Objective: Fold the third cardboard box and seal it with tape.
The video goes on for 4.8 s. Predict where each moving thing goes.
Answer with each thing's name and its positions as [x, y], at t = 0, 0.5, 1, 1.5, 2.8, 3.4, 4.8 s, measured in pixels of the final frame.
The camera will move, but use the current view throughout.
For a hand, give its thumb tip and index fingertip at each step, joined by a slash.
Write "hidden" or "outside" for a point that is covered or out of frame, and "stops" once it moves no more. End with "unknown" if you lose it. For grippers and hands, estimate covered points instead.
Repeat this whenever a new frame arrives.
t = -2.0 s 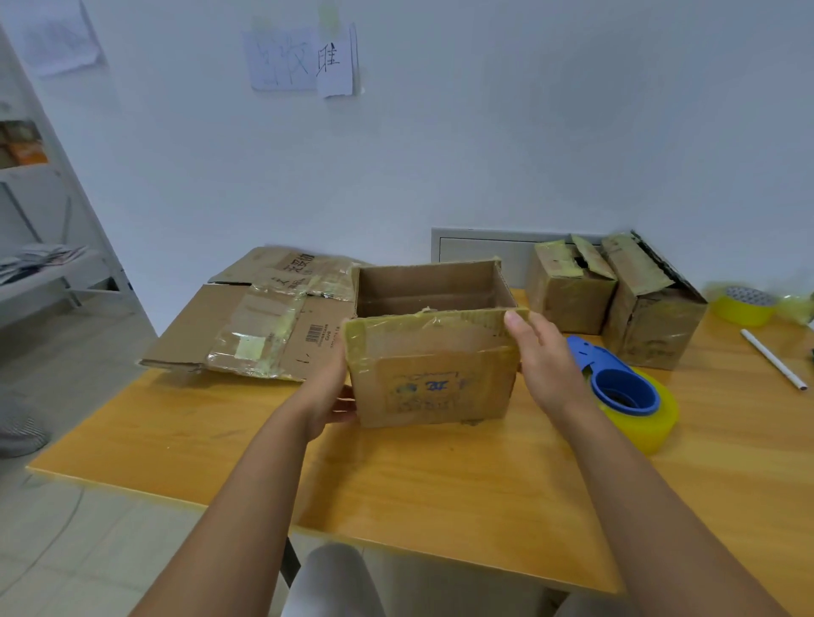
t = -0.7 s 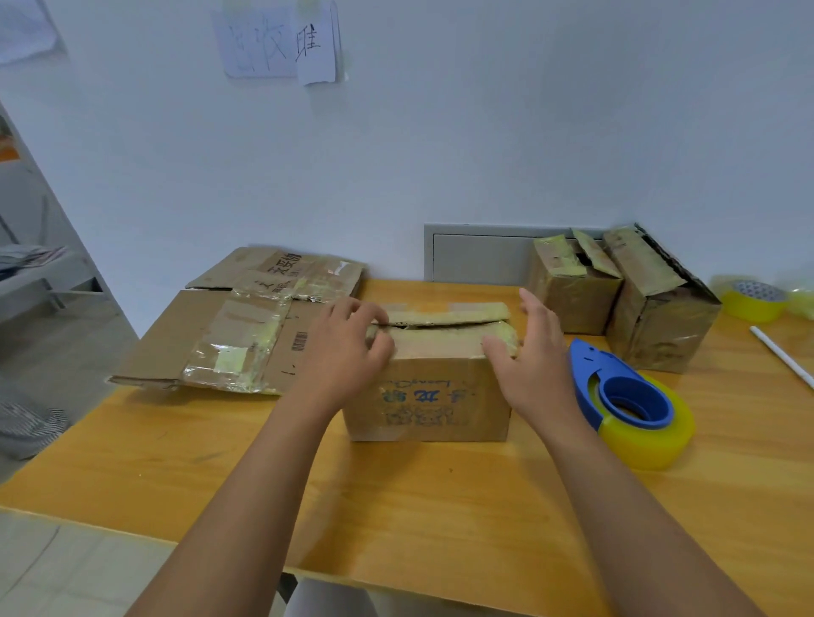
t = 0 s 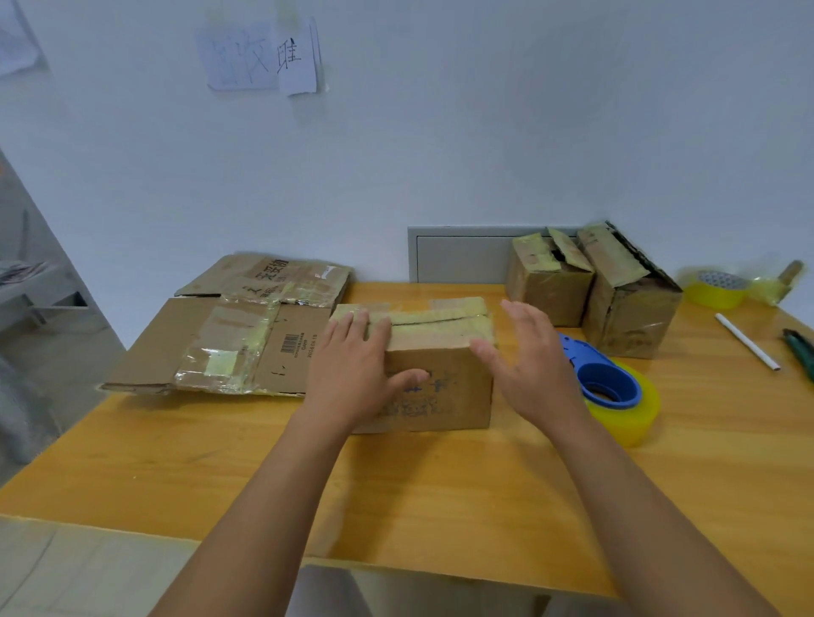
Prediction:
blue tape dispenser with yellow roll: [608, 391] [600, 385] [468, 265] [382, 287] [404, 289] [403, 280] [388, 273]
left hand: [429, 371]/[388, 317] [423, 380]/[391, 317] [408, 362]/[385, 306] [337, 291]/[319, 263] [313, 234]/[350, 263] [333, 268]/[351, 268] [326, 289]/[334, 296]
right hand: [476, 338]/[502, 300] [559, 393]/[571, 356] [471, 300]/[467, 251] [405, 313]/[392, 277] [427, 249]/[421, 223] [425, 249]/[428, 221] [388, 244]/[390, 217]

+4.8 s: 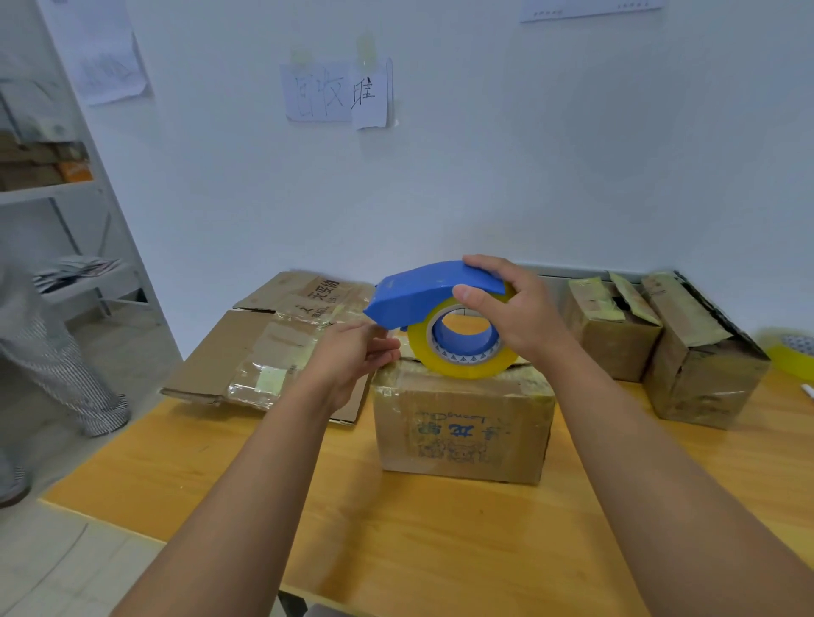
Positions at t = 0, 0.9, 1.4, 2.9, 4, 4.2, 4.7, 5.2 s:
small cardboard box with blue print: [463, 410] [463, 410] [463, 410] [478, 413] [484, 413] stops
blue tape dispenser with yellow roll: [455, 318] [479, 327] [485, 331] [501, 332] [552, 338] [571, 345] [567, 343] [625, 395]
left hand: [385, 324]/[393, 331] [362, 367]/[371, 377] [381, 388]/[377, 390] [462, 367]/[438, 348] [451, 361]/[452, 365] [457, 359]/[458, 345] [473, 365]/[465, 367] [468, 358]/[475, 348]
right hand: [456, 287]/[460, 259] [478, 286]/[475, 268] [490, 287]/[486, 269] [500, 287]/[491, 271] [536, 289]/[526, 277] [573, 296]/[560, 280] [563, 290]/[553, 277] [626, 347]/[616, 321]

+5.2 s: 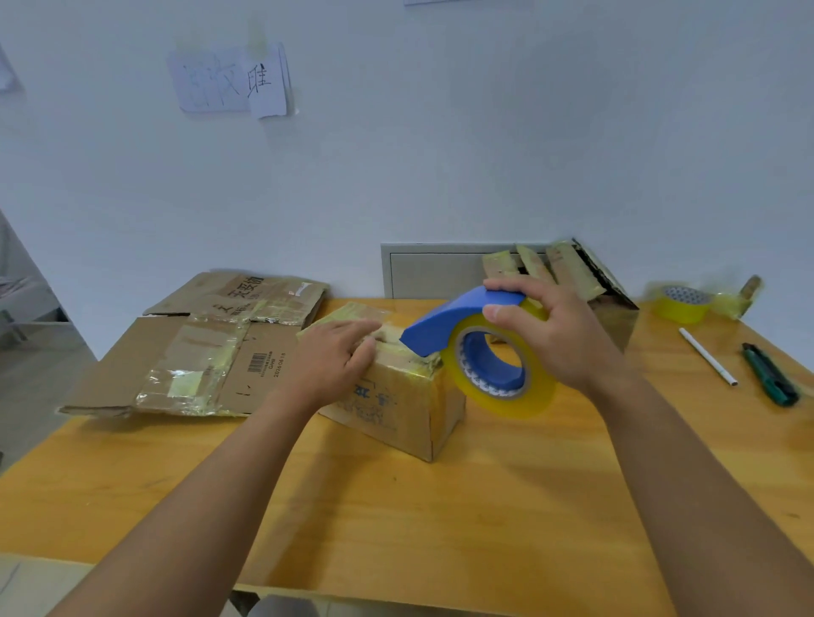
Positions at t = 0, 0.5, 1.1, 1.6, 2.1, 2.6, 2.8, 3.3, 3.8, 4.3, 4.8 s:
small cardboard box with blue print: [388, 382] [379, 377] [384, 364] [394, 366] [399, 362] [393, 358] [393, 358] [385, 344] [377, 333] [375, 342] [393, 370]
blue tape dispenser with yellow roll: [488, 351] [489, 363] [485, 381] [505, 409] [526, 467] [485, 433] [493, 449] [487, 418] [477, 422] [488, 415] [472, 320]
left hand: [368, 336]/[380, 327] [450, 389]/[427, 341] [427, 374]/[423, 338] [427, 374]/[427, 338] [419, 367]/[424, 336] [445, 365]/[420, 343] [447, 378]/[422, 342] [399, 373]/[402, 314] [391, 346]/[385, 310] [384, 358]/[382, 330] [410, 385]/[412, 347]
right hand: [484, 308]/[480, 285] [508, 335]/[498, 306] [496, 367]/[501, 327] [536, 413]/[532, 366] [539, 469]/[536, 418] [485, 393]/[487, 373] [481, 403]/[483, 385] [490, 389]/[503, 366] [480, 408]/[491, 374] [498, 395]/[512, 365] [513, 286]/[514, 261]

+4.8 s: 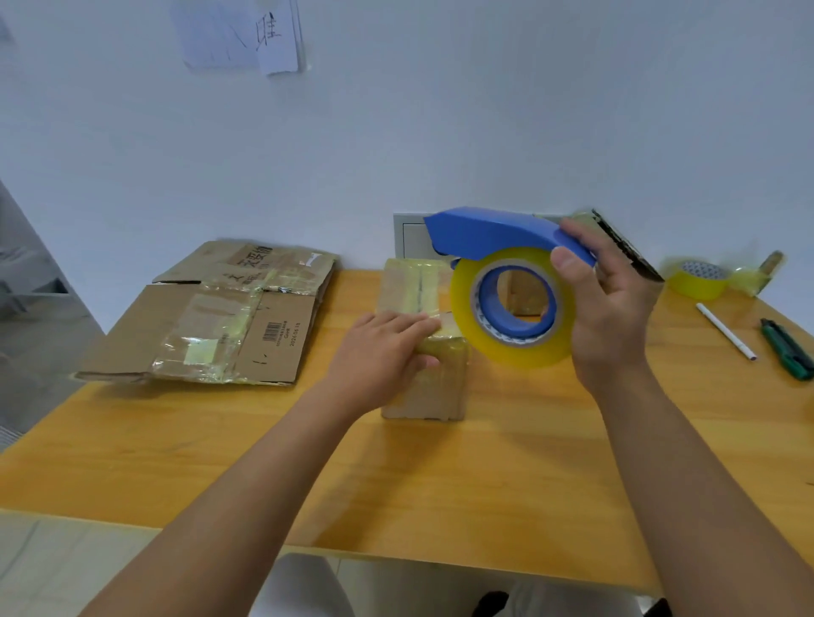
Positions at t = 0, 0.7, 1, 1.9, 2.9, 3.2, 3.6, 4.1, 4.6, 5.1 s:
small cardboard box with blue print: [422, 338] [441, 338] stops
blue tape dispenser with yellow roll: [511, 286] [501, 290] [502, 290] [498, 297] [545, 299] [527, 288] [534, 280] [550, 319] [551, 333] [544, 344]
left hand: [438, 354]/[438, 317] [424, 256]/[438, 268] [397, 255]/[428, 283] [409, 281]/[418, 290] [365, 293]/[372, 296] [354, 271]/[360, 275] [361, 292]/[363, 296] [387, 319]/[379, 329] [390, 335]/[384, 344] [389, 328]/[367, 346]
right hand: [559, 250]/[558, 225] [553, 254]/[541, 225] [555, 252]/[538, 221] [547, 253]/[534, 226] [588, 262]/[569, 234] [583, 253]/[561, 229] [585, 241]/[564, 211] [587, 292]/[563, 260] [586, 308]/[564, 277] [584, 323]/[560, 293]

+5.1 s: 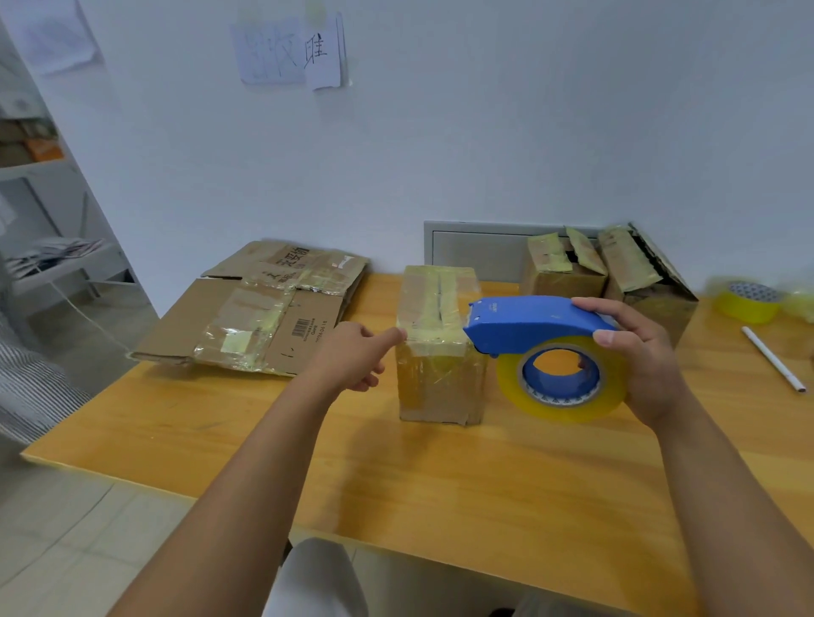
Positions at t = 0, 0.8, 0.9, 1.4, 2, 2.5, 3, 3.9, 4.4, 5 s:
small cardboard box with blue print: [440, 345] [418, 322] [416, 322] [426, 311] [439, 314] [439, 308] [436, 309] [418, 303] stops
blue tape dispenser with yellow roll: [553, 355] [494, 348] [492, 348] [478, 341] [538, 376] [507, 370] [515, 386] [511, 355] stops
left hand: [402, 330]/[381, 346] [388, 311]/[386, 290] [400, 319]/[388, 284] [437, 340]/[423, 300] [437, 338]/[417, 304] [455, 314]/[419, 309] [446, 332]/[419, 305] [452, 325]/[423, 309] [439, 320]/[423, 312] [444, 302]/[425, 308]
right hand: [595, 336]/[573, 305] [535, 332]/[528, 306] [533, 332]/[526, 306] [502, 329]/[510, 309] [556, 370]/[556, 334] [503, 344]/[509, 327] [509, 356]/[520, 339] [505, 347]/[532, 328] stops

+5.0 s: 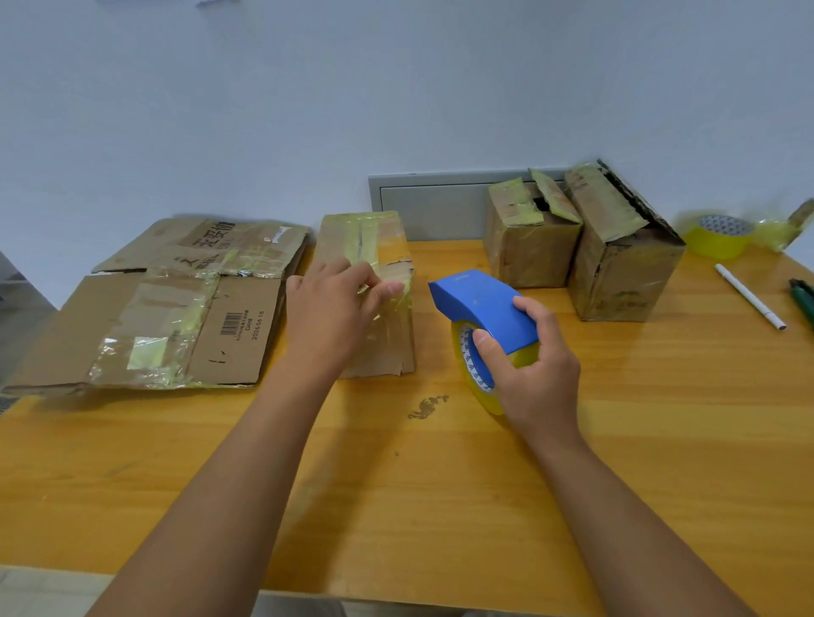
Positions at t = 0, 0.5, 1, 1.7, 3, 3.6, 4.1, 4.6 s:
blue tape dispenser with yellow roll: [486, 336] [485, 335] [485, 334] [487, 337] [498, 331] stops
left hand: [399, 279]/[378, 287] [406, 297]/[373, 290] [420, 278]/[382, 281] [377, 289]/[382, 274] [392, 289]/[380, 275] [365, 300]/[389, 265] [386, 298]/[387, 265] [395, 301]/[386, 269]
right hand: [480, 333]/[510, 300] [482, 333]/[511, 300] [480, 334]/[510, 300] [484, 334]/[511, 301] [487, 332]/[525, 299] [495, 327]/[535, 296] stops

